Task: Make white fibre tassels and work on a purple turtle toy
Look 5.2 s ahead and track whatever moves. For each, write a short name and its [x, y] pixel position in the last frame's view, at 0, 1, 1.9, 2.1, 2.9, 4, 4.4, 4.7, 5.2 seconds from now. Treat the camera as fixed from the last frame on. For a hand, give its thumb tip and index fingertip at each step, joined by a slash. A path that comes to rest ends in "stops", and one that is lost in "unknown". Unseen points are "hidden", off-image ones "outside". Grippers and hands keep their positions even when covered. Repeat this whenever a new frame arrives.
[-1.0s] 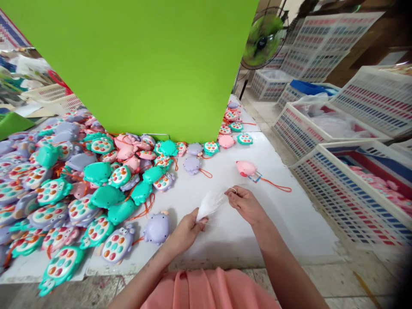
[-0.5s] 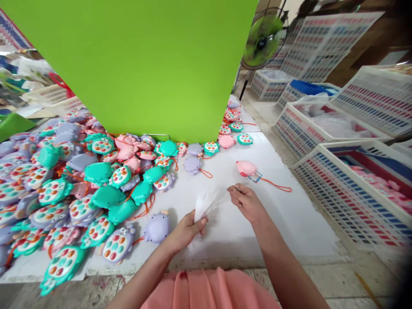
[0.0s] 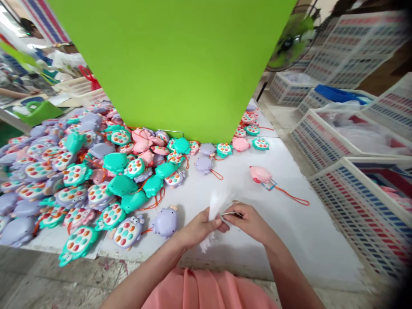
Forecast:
bundle of white plastic fibres: [212, 220] [189, 186] [189, 183] [183, 169] hidden [212, 240] [208, 237] [209, 238] [197, 215]
pale rubber band: [232, 214] [260, 211] [243, 208] [240, 205] [209, 184] [211, 196] [229, 192] [234, 196] [243, 201]
left hand: [224, 219]/[223, 219] [184, 192]/[185, 191] [183, 191]/[183, 190] [182, 179]/[180, 181] unknown
right hand: [224, 215]/[224, 218] [263, 198]/[258, 195] [242, 200]/[238, 198] [240, 200]/[235, 199] [204, 184]/[203, 184] [216, 198]/[208, 201] [230, 187]/[226, 191] [238, 184]/[237, 193] [235, 197]/[231, 189]

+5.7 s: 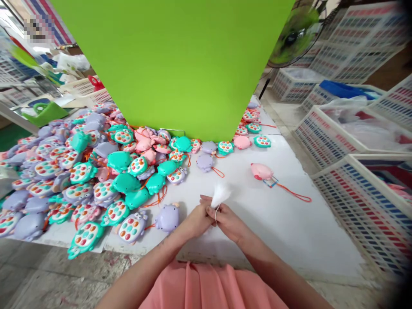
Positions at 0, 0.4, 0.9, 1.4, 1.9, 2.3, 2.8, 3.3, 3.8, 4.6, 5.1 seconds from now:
bundle of white plastic fibres: [216, 203] [220, 203] [222, 202] [233, 195] [219, 213] [211, 203] [228, 196] [223, 189] [231, 196] [214, 201] [187, 173]
pale rubber band: [216, 214] [222, 215] [222, 217] [212, 198] [212, 197] [212, 197] [213, 196] [228, 202] [212, 201] [211, 217] [202, 195]
left hand: [213, 220]/[219, 219] [222, 222]/[225, 216] [198, 214]/[213, 243] [191, 198]/[184, 211] [224, 218]/[222, 206] [219, 193]/[214, 204] [215, 207]/[211, 192] [225, 222]/[234, 227] [199, 212]/[205, 201] [221, 210]/[231, 208] [193, 169]/[194, 176]
right hand: [207, 208]/[202, 198] [214, 200]/[206, 207] [223, 194]/[219, 201] [234, 186]/[230, 195] [216, 220]/[219, 224] [212, 219]/[206, 217] [221, 206]/[222, 208] [217, 193]/[216, 192] [227, 203]/[224, 202] [214, 219]/[208, 217] [224, 226]/[223, 223]

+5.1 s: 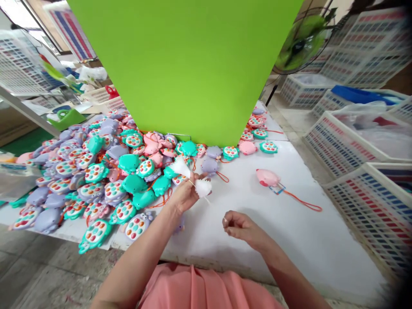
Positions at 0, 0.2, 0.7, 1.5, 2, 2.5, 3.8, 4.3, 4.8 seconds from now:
bundle of white plastic fibres: [191, 176] [192, 177] [188, 180] [191, 177] [208, 189] [209, 181] [205, 192] [209, 209] [206, 201]
pale rubber band: [206, 198] [208, 199] [207, 206] [212, 206] [240, 185] [228, 189] [229, 189] [227, 189] [231, 195]
left hand: [198, 172]/[199, 179] [196, 173]/[197, 178] [192, 178]/[190, 188] [198, 176]/[200, 185] [215, 192]/[213, 194] [217, 187]/[216, 190] [212, 194]/[210, 196] [208, 195]/[211, 196] [217, 200]/[213, 204]
right hand: [227, 229]/[226, 227] [230, 228]/[232, 228] [234, 222]/[239, 229] [243, 242]/[247, 253] [256, 184]/[265, 171] [237, 182]/[225, 179] [234, 182]/[233, 174] [232, 182]/[226, 183] [233, 184]/[219, 190]

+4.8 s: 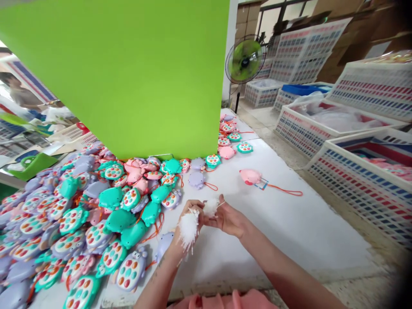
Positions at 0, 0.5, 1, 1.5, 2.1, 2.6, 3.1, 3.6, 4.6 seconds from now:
bundle of white plastic fibres: [196, 219] [200, 230] [188, 207] [187, 204] [190, 205] [179, 201] [184, 196] [186, 193] [182, 215]
pale rubber band: [218, 205] [211, 216] [199, 219] [198, 207] [200, 209] [201, 210] [203, 200] [206, 197] [204, 206]
left hand: [207, 214]/[203, 219] [213, 236]/[204, 237] [199, 205]/[192, 210] [195, 195]/[192, 200] [202, 207]/[193, 210] [189, 198]/[179, 200] [196, 191]/[188, 195] [194, 187]/[188, 193] [193, 215]/[184, 212]
right hand: [218, 193]/[207, 203] [206, 207]/[205, 215] [200, 224]/[194, 226] [203, 215]/[206, 194] [210, 213]/[204, 192] [213, 224]/[213, 232] [201, 206]/[195, 197] [197, 199]/[209, 176] [208, 198]/[200, 196]

